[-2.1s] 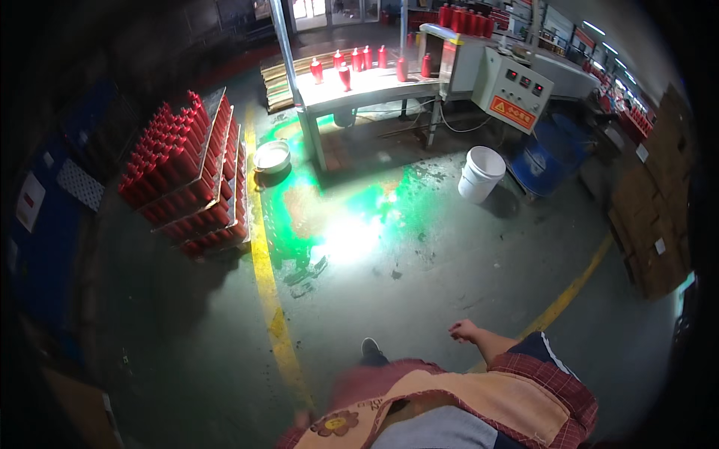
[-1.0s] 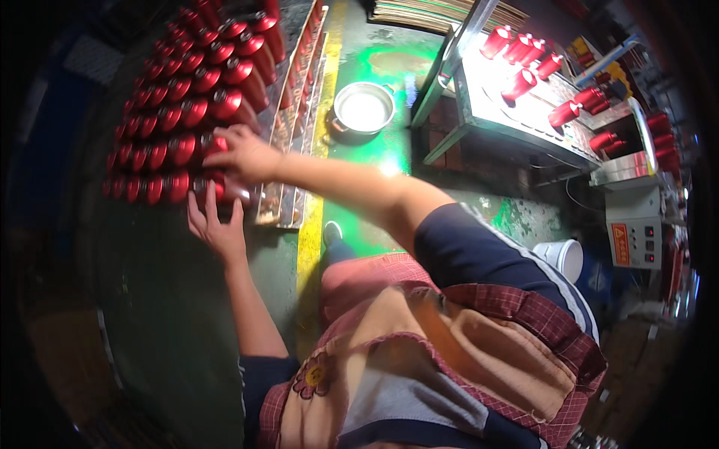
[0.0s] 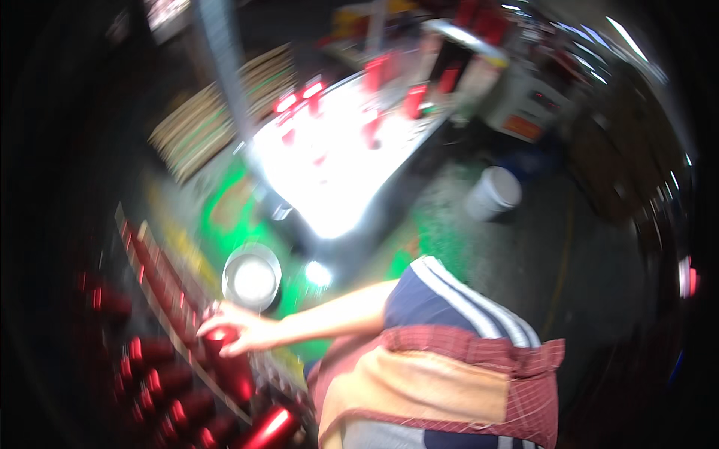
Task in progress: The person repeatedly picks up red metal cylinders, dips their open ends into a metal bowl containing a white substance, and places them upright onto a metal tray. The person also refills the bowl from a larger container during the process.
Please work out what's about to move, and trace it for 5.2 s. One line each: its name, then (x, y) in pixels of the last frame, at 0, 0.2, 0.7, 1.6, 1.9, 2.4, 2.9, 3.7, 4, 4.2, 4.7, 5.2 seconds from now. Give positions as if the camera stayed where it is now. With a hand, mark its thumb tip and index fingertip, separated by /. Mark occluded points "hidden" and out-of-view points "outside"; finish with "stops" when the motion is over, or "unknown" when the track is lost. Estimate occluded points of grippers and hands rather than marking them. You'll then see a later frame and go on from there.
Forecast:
red metal cylinder: (229, 359) (211, 298) (186, 261) (291, 237) (400, 215) (456, 156) (379, 62) (354, 83) stops
red metal cylinder: (270, 429) (246, 368) (186, 308) (222, 275) (284, 236) (327, 135) (342, 110) (328, 100) (395, 114) stops
red metal cylinder: hidden (339, 181) (339, 181) (339, 181) (339, 181) (339, 181) (339, 181) (418, 136) (416, 122) (415, 103) (442, 79) (442, 79)
red metal cylinder: hidden (298, 111) (298, 111) (298, 111) (298, 111) (298, 111) (298, 111) (298, 111) (401, 127) (403, 119) (424, 96) (436, 91)
left hand: (239, 444)/(226, 441) (226, 342)/(221, 334) (195, 281)/(206, 275) (205, 236)/(224, 231) (275, 179)/(295, 181) (321, 82)/(328, 82) (333, 72)/(320, 74) (350, 87)/(348, 80) (412, 117)/(405, 106) (413, 111)/(410, 106) (427, 97)/(421, 94) (438, 159)/(436, 161)
right hand: (228, 355)/(204, 336) (211, 267)/(202, 255) (194, 236)/(185, 251) (306, 208)/(295, 206) (423, 194)/(410, 187) (477, 150)/(472, 147) (375, 66)/(374, 56) (424, 108)/(420, 99) (418, 111)/(416, 106) (414, 100)/(414, 97) (438, 110)/(437, 111) (430, 173)/(424, 176)

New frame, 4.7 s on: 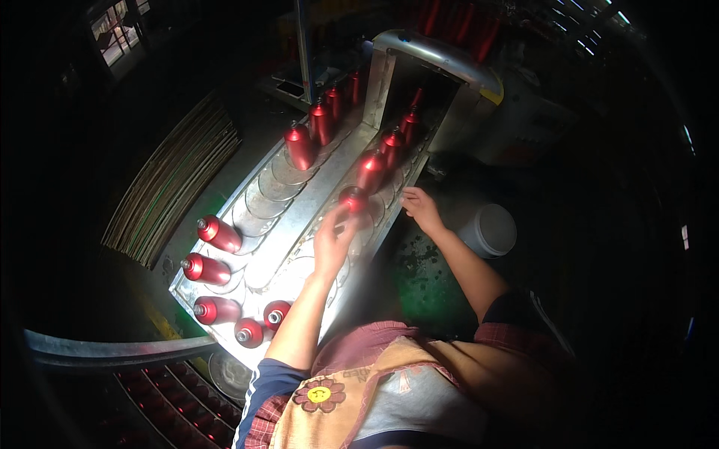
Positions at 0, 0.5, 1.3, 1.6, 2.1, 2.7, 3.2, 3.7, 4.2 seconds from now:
red metal cylinder: hidden hidden outside outside (182, 404) (223, 381) (272, 296) (293, 267) hidden
red metal cylinder: hidden hidden outside outside outside (201, 400) (236, 322) (272, 305) hidden
red metal cylinder: (354, 207) (381, 188) hidden hidden hidden hidden hidden hidden hidden
left hand: (354, 225)/(345, 211) (357, 377)/(357, 374) outside outside (201, 447)/(199, 436) (180, 398)/(186, 386) (252, 327)/(244, 317) (279, 324)/(274, 314) (224, 399)/(226, 398)
right hand: (400, 201)/(402, 191) (372, 339)/(367, 337) outside outside (181, 387)/(179, 388) (219, 361)/(215, 355) (266, 306)/(259, 294) (299, 268)/(291, 257) (227, 373)/(221, 365)

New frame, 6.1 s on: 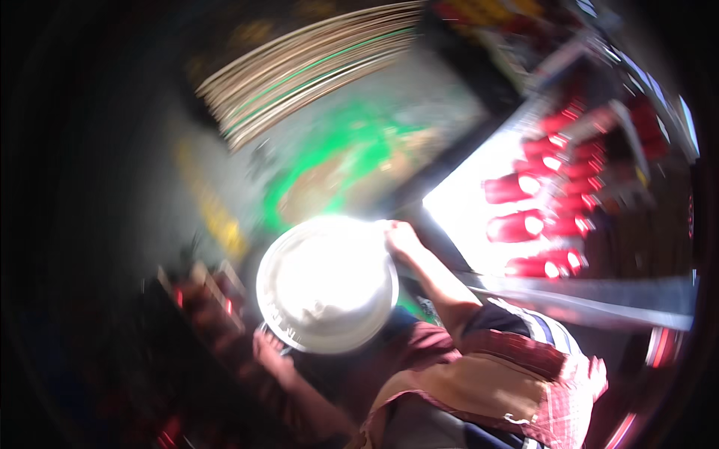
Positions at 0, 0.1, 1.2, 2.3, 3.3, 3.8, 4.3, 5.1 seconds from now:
metal bowl with two handles: (327, 285) (323, 272) (129, 73) (69, 73) (62, 61) (65, 56) (68, 49) (77, 45)
left hand: (257, 329)/(266, 327) (244, 314)/(254, 313) (57, 138)/(72, 136) (40, 106)/(45, 108) unknown
right hand: (375, 229)/(373, 234) (382, 211)/(376, 218) (193, 7)/(189, 17) (90, 44)/(90, 47) (75, 42)/(74, 45) (74, 40)/(73, 44) (77, 35)/(76, 37) (86, 32)/(86, 33)

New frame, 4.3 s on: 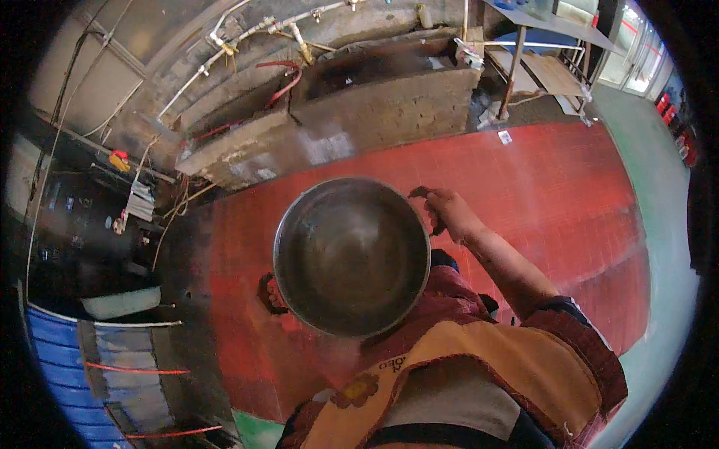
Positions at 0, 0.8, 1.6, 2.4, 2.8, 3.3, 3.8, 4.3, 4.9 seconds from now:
metal bowl with two handles: (352, 257) (333, 106) (341, 115) (326, 108) (310, 90) (283, 78) (295, 216) (492, 403) (501, 399)
left hand: (251, 290)/(273, 284) (269, 127)/(283, 130) (278, 124)/(289, 127) (268, 87)/(276, 89) (265, 52)/(269, 52) (251, 30)/(250, 32) (302, 255)/(301, 251) (515, 393)/(516, 391) (544, 394)/(539, 393)
right hand: (427, 194)/(415, 197) (374, 76)/(374, 80) (385, 106)/(383, 105) (369, 114)/(370, 117) (350, 107)/(350, 109) (327, 99)/(323, 103) (299, 171)/(302, 173) (287, 325)/(288, 324) outside

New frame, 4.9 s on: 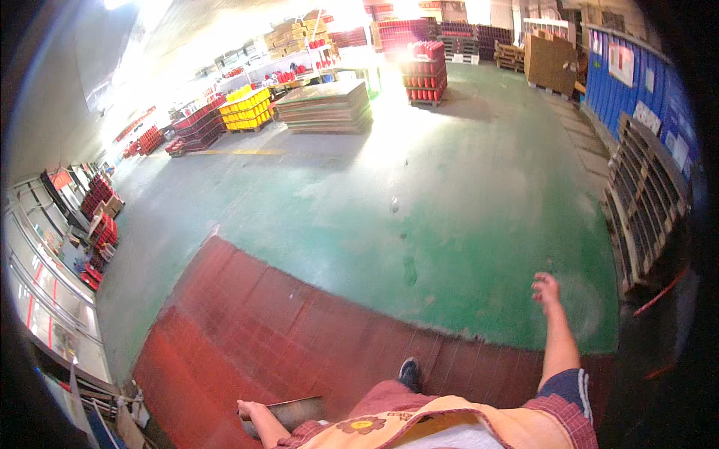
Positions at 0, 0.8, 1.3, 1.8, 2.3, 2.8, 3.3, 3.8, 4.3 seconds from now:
metal bowl with two handles: (288, 415) (329, 249) (365, 166) (386, 98) (389, 87) (383, 84) (388, 86) (390, 91) (394, 99)
left hand: (237, 397)/(246, 398) (296, 211)/(306, 211) (346, 137)/(349, 136) (369, 74)/(370, 74) (375, 65)/(375, 66) (372, 65)/(373, 65) (381, 67)/(381, 67) (383, 73)/(384, 73) (393, 83)/(394, 82)
right hand: (536, 287)/(536, 276) (472, 164)/(471, 162) (478, 141)/(478, 142) (424, 95)/(424, 96) (428, 82)/(428, 82) (413, 62)/(412, 62) (420, 70)/(421, 71) (417, 66)/(417, 66) (406, 86)/(409, 88)

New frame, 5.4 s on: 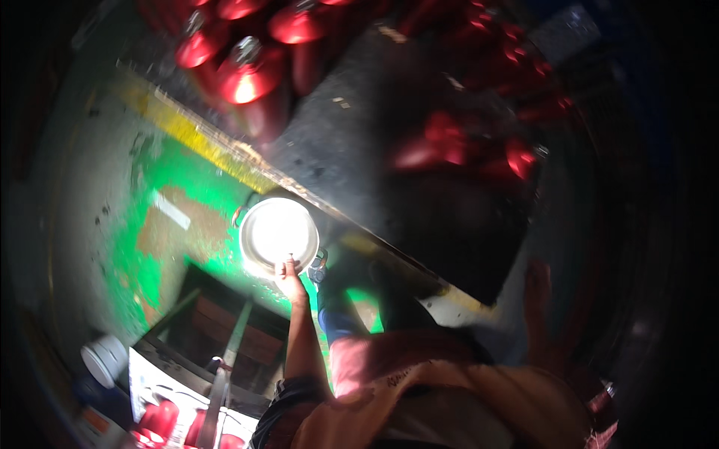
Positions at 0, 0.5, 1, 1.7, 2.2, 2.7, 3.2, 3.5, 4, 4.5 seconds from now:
metal bowl with two handles: (279, 238) (294, 254) stops
red metal cylinder: (429, 146) (450, 130) (301, 238) (235, 345) outside outside outside outside outside hidden
red metal cylinder: (506, 158) (509, 153) (482, 195) (410, 332) (395, 385) outside outside hidden hidden hidden
left hand: (290, 257)/(291, 255) (452, 165)/(473, 129) (247, 214)/(257, 186) (215, 330)/(237, 311) outside outside outside outside outside unknown
right hand: (529, 275)/(530, 266) (485, 169)/(495, 137) (506, 170)/(487, 152) (369, 284)/(336, 293) (385, 336)/(359, 353) outside outside outside outside unknown

